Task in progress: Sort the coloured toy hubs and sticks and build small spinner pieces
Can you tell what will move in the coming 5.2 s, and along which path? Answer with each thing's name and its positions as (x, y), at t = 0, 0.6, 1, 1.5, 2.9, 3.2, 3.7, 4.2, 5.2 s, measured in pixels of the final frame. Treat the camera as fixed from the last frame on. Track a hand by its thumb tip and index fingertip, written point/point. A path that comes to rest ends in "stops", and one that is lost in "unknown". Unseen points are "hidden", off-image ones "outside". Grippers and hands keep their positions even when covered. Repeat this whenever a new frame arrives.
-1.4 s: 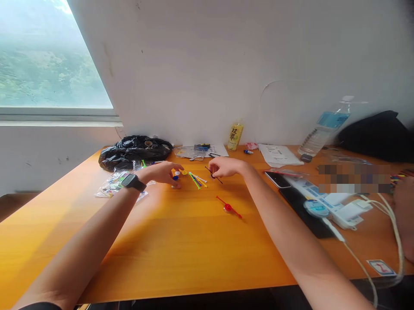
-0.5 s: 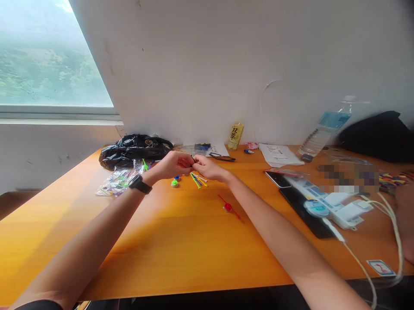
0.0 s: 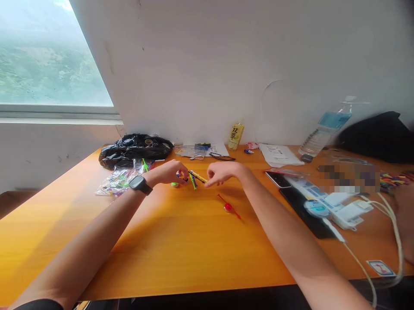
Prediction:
black toy stick: (199, 179) (186, 176) stops
red toy stick: (230, 208) (219, 197) (200, 163) (195, 155) hidden (187, 190) (184, 188) (184, 185) (184, 185)
red toy hub: (228, 207) (219, 196) (199, 161) (194, 155) (184, 182) (182, 184) (181, 182) (181, 179) (181, 179)
yellow toy stick: (201, 179) (201, 179) (201, 179) (201, 179) hidden hidden (187, 179) (188, 179) hidden
left hand: (187, 184)/(185, 181) (190, 174)/(191, 168) (203, 167)/(201, 161) (197, 160)/(198, 155) (183, 185)/(186, 180) (175, 188)/(183, 171) (180, 186)/(184, 173) (177, 180)/(179, 166) (143, 169)/(126, 168)
right hand: (206, 192)/(214, 185) (213, 199)/(208, 191) (197, 153)/(196, 150) (193, 155)/(194, 152) (189, 178)/(197, 172) (184, 183)/(189, 178) (184, 184)/(185, 176) (189, 180)/(189, 174) (175, 183)/(178, 167)

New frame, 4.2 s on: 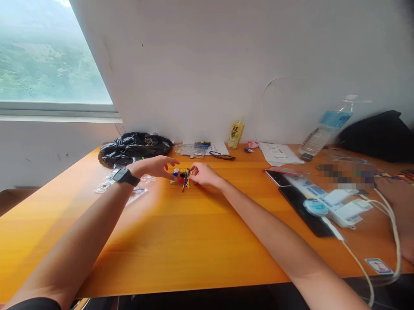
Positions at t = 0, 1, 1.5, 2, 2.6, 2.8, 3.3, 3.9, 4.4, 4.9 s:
clear plastic toy bag: hidden (144, 170) (145, 169) (156, 152) (203, 155) (206, 155) hidden hidden (184, 148) (184, 148)
left hand: (176, 179)/(179, 164) (142, 168)/(126, 167) (145, 168)/(130, 171) (155, 151)/(144, 150) (204, 145)/(201, 147) (208, 148)/(203, 154) unknown
right hand: (188, 178)/(189, 173) (175, 181)/(177, 166) (171, 181)/(169, 171) (167, 162)/(172, 157) (207, 154)/(206, 151) (210, 160)/(209, 161) (231, 159)/(233, 159) (253, 184)/(249, 176) (249, 177)/(250, 172) (247, 181)/(243, 175)

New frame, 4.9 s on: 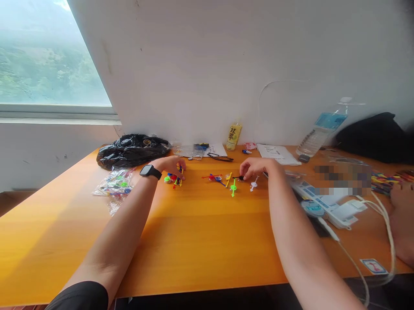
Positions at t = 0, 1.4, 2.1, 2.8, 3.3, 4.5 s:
black toy stick: (240, 178) (206, 165) (196, 162) (193, 163) (195, 164) (199, 174)
black toy hub: (241, 178) (204, 161) (194, 160) (194, 158) hidden (189, 171)
red toy stick: (210, 177) (210, 177) (210, 177) (210, 177) (210, 177) (204, 150)
red toy hub: (212, 177) (212, 177) (212, 177) (212, 177) hidden (203, 149)
left hand: (183, 179)/(184, 170) (171, 177)/(176, 167) (193, 151)/(194, 157) (196, 163)/(199, 158) (197, 163)/(196, 161) (205, 155)/(204, 151)
right hand: (244, 183)/(241, 176) (203, 163)/(204, 159) (192, 160)/(195, 158) (192, 160)/(195, 156) (192, 159)/(195, 159) (201, 152)/(203, 148)

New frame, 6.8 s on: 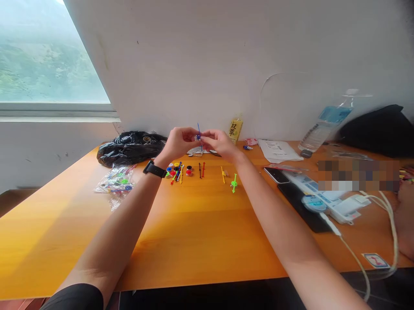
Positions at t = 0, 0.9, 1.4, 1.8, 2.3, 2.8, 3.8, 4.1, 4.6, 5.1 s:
blue toy stick: (199, 136) (198, 161) (198, 172) (198, 172) (197, 172) (195, 173) (204, 176) stops
blue toy hub: (199, 136) (193, 165) (190, 178) (188, 175) stops
left hand: (204, 142)/(201, 138) (198, 180)/(199, 177) (190, 184)/(191, 180) (187, 179)/(190, 172) (188, 177)/(191, 171) (189, 169)/(192, 167) (186, 165)/(189, 162) (178, 162)/(179, 162) (179, 168)/(179, 167) (183, 161)/(184, 155)
right hand: (198, 138)/(199, 139) (203, 165)/(203, 166) (216, 174)/(221, 170) (220, 174)/(216, 172) (194, 172)/(198, 168) (198, 172)/(195, 169) (195, 173)/(196, 173) (207, 178)/(207, 176) (215, 167)/(210, 162) (205, 151)/(202, 155)

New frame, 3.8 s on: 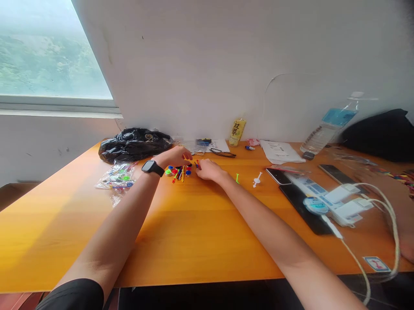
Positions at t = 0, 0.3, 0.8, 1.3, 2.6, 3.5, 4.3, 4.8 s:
yellow toy stick: hidden hidden hidden hidden (216, 162) (211, 173) stops
green toy stick: (237, 178) (237, 178) (237, 178) (237, 178) (237, 178) (223, 158) (210, 157) (216, 170)
green toy hub: (236, 183) (236, 183) (236, 183) (236, 183) (236, 183) (220, 157) (208, 156) (200, 170)
left hand: (189, 163)/(191, 161) (181, 161)/(181, 160) (181, 167)/(181, 165) (186, 159)/(187, 154) (202, 162)/(201, 160) (205, 147)/(204, 147) (206, 163)/(207, 162) (200, 175)/(202, 173)
right hand: (197, 172)/(198, 171) (209, 177)/(209, 175) (218, 167)/(213, 161) (208, 150)/(205, 153) (208, 167)/(210, 164) (221, 162)/(221, 158) (207, 161)/(210, 159) (215, 169)/(218, 165)

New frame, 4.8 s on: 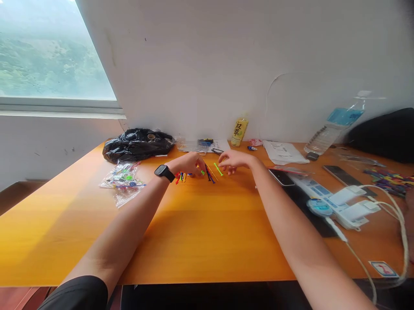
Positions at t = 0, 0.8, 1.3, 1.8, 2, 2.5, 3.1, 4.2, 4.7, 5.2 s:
yellow toy stick: (213, 173) (213, 173) (213, 173) (213, 172) (213, 172) (213, 171) (204, 172) stops
green toy stick: (218, 170) (218, 170) (218, 170) (218, 170) (218, 170) (215, 172) (204, 173) stops
white toy stick: hidden (243, 161) (215, 145) (213, 157) (211, 161) (207, 168) (202, 175) stops
white toy hub: hidden (244, 161) (215, 142) (206, 160) (203, 166) (198, 177) stops
clear bag of toy spinners: (118, 176) (118, 176) (118, 176) (118, 176) (118, 176) (118, 176) (118, 176) (116, 173) (118, 157) (120, 139)
left hand: (201, 176)/(204, 174) (205, 159)/(206, 155) (217, 149)/(217, 146) (210, 170)/(206, 167) (208, 182)/(208, 180) (201, 176)/(204, 165) (192, 179)/(200, 168) (130, 166)/(123, 157) unknown
right hand: (217, 169)/(219, 165) (241, 166)/(244, 163) (213, 146)/(215, 143) (211, 162)/(211, 161) (215, 168)/(212, 165) (208, 173)/(211, 165) (203, 172)/(202, 166) (203, 169)/(202, 164) (204, 169)/(204, 163) (203, 154)/(203, 152)

